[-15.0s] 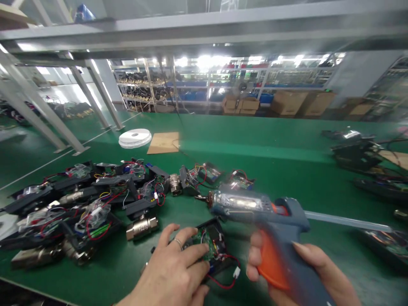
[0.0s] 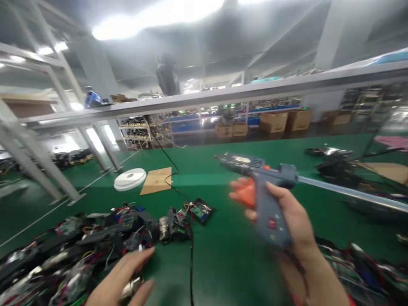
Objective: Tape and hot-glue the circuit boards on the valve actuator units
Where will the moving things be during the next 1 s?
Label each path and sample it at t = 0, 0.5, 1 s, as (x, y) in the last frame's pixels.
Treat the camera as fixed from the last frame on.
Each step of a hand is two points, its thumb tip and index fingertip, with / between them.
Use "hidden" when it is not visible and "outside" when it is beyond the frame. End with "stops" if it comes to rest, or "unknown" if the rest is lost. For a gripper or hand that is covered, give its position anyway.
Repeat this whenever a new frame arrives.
blue hot glue gun with orange trigger: (265, 185) (281, 180) (252, 208)
black valve actuator unit with circuit board: (182, 222) (185, 226) (167, 290)
right hand: (260, 182)/(243, 178) (281, 179)/(263, 170) (251, 208)/(234, 209)

